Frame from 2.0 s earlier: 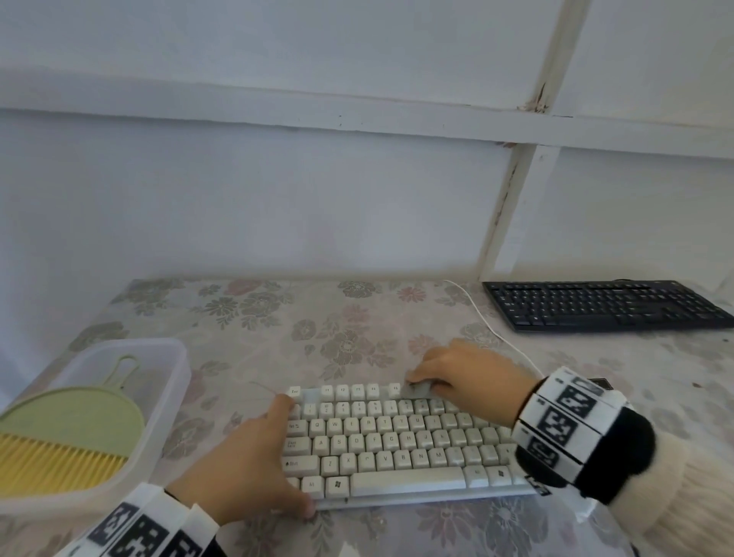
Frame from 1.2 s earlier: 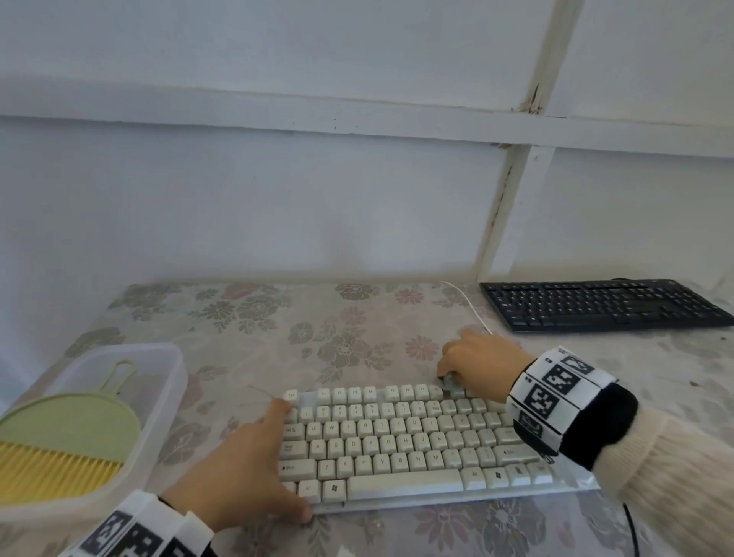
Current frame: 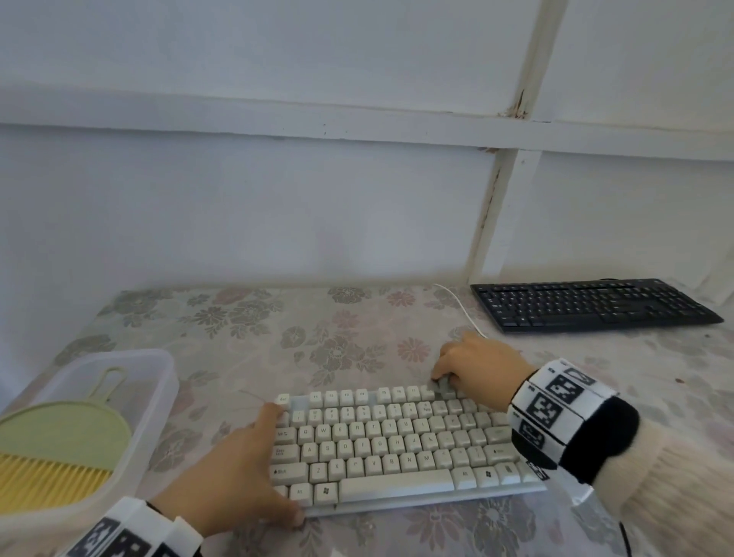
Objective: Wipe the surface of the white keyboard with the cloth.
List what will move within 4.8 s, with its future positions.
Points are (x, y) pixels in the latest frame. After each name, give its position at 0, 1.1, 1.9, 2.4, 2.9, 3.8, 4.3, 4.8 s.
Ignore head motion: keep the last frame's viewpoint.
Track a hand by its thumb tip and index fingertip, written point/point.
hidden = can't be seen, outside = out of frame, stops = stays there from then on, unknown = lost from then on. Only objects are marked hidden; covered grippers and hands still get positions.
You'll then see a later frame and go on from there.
small grey cloth: (443, 385) (506, 380) (526, 368) (560, 368) (586, 380) (561, 383) (357, 395) (307, 415)
left hand: (313, 514)/(301, 408) (312, 511)/(298, 407) (312, 511)/(298, 406) (312, 515)/(298, 408) (312, 513)/(298, 403) (312, 513)/(299, 403) (309, 515)/(290, 395) (305, 508)/(291, 392)
right hand: (447, 370)/(430, 380) (506, 376)/(493, 377) (526, 366)/(505, 356) (562, 367)/(545, 358) (582, 376)/(586, 390) (560, 374)/(552, 382) (341, 389)/(346, 394) (318, 409)/(314, 404)

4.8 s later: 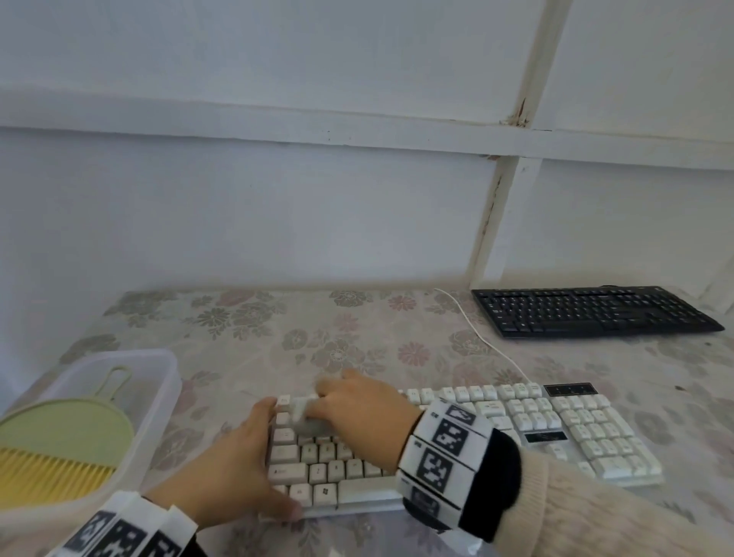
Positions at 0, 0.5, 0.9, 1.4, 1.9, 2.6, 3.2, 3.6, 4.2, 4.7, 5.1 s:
small grey cloth: (307, 417) (315, 406) (339, 420) (292, 403) (348, 422) (440, 417) (398, 402) (467, 412) (417, 414) (512, 405) (539, 410)
right hand: (318, 411)/(314, 407) (311, 399)/(312, 403) (333, 411)/(329, 409) (297, 388)/(309, 399) (362, 410)/(349, 423) (449, 401)/(426, 403) (397, 388)/(381, 386) (474, 404)/(456, 402) (424, 399)/(406, 401) (518, 394)/(494, 393) (544, 400)/(514, 390)

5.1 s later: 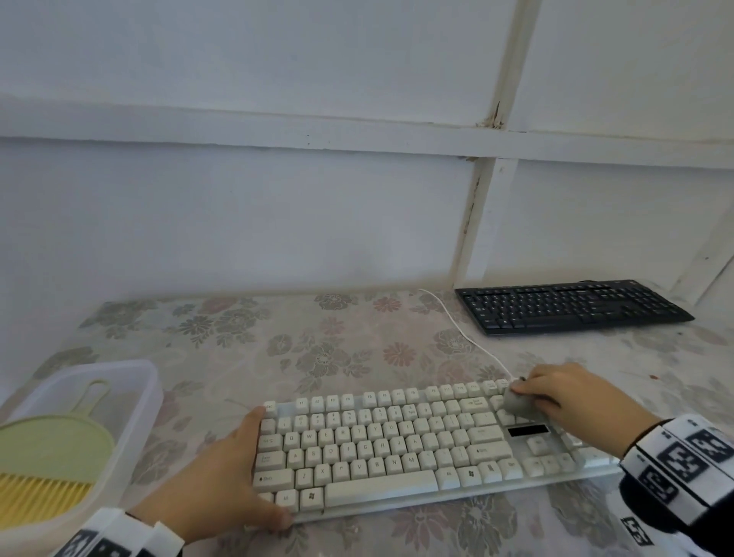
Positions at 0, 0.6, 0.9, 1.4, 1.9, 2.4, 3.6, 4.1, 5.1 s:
small grey cloth: (521, 404) (504, 402) (541, 395) (561, 397) (535, 391) (617, 398) (288, 436) (276, 427) (299, 448)
left hand: (299, 518)/(273, 396) (302, 516)/(275, 394) (300, 516)/(274, 395) (300, 515)/(274, 394) (302, 514)/(275, 394) (301, 514)/(275, 394) (293, 517)/(277, 398) (285, 520)/(280, 406) (284, 512)/(276, 398)
right hand: (525, 394)/(497, 386) (511, 392)/(485, 391) (553, 380)/(536, 388) (574, 388)/(545, 386) (540, 387)/(522, 384) (607, 389)/(606, 397) (320, 432)/(303, 443) (294, 422)/(288, 434) (333, 434)/(312, 448)

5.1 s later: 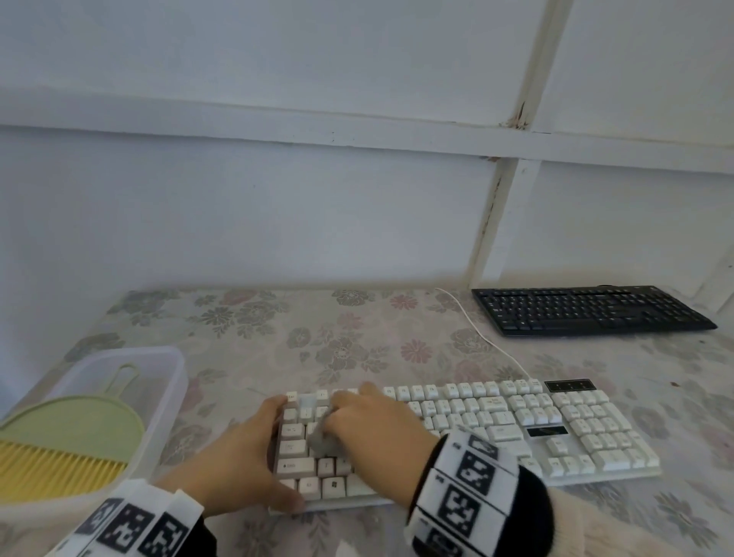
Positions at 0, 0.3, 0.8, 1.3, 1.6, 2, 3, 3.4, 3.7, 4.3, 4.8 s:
small grey cloth: (322, 438) (409, 430) (450, 406) (493, 423) (512, 415) (547, 415) (564, 414) (610, 406) (571, 409) (412, 401) (292, 453)
right hand: (356, 425)/(335, 438) (430, 419)/(399, 422) (440, 396)/(432, 412) (499, 407)/(470, 406) (529, 401)/(518, 412) (557, 407)/(538, 413) (571, 411)/(544, 408) (622, 401)/(599, 403) (586, 408)/(562, 404) (402, 396)/(385, 384) (318, 445)/(299, 440)

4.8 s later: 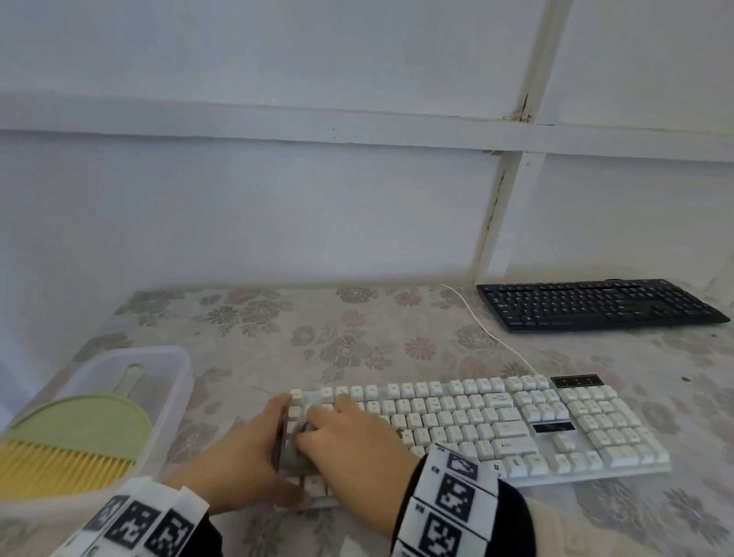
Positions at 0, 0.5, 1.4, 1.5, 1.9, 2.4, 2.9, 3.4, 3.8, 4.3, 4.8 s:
small grey cloth: (297, 450) (331, 428) (394, 425) (395, 440) (484, 437) (545, 432) (467, 439) (544, 435) (577, 431) (582, 429) (632, 417)
right hand: (322, 442)/(303, 437) (352, 418)/(332, 431) (407, 414)/(381, 421) (415, 427)/(383, 429) (502, 426)/(471, 428) (554, 422)/(544, 431) (480, 421)/(445, 421) (563, 430)/(540, 439) (594, 422)/(573, 433) (594, 422)/(563, 428) (638, 409)/(607, 412)

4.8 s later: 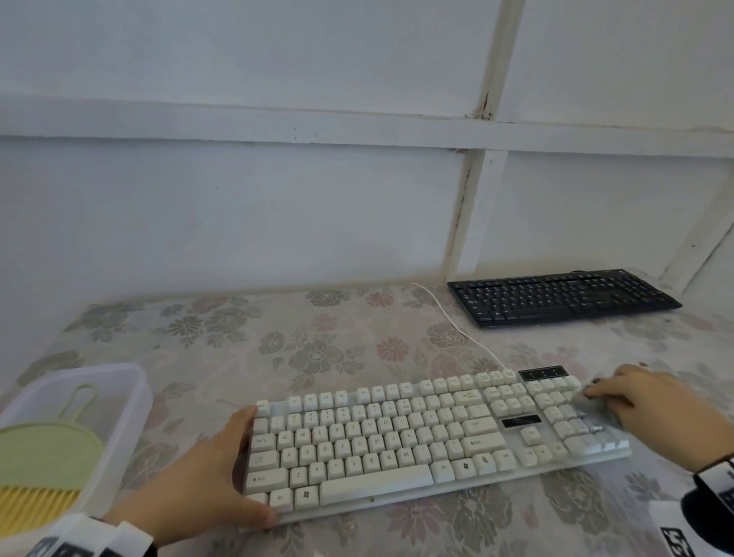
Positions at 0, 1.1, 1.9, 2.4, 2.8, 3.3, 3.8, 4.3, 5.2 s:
small grey cloth: (594, 405) (305, 472) (348, 472) (381, 467) (467, 454) (428, 466) (525, 444) (521, 431) (544, 427)
right hand: (599, 398)/(571, 403) (338, 460)/(317, 469) (355, 455)/(336, 463) (391, 449)/(364, 451) (475, 440)/(450, 441) (440, 442)/(406, 437) (525, 429)/(499, 437) (527, 424)/(518, 438) (519, 416)/(551, 431)

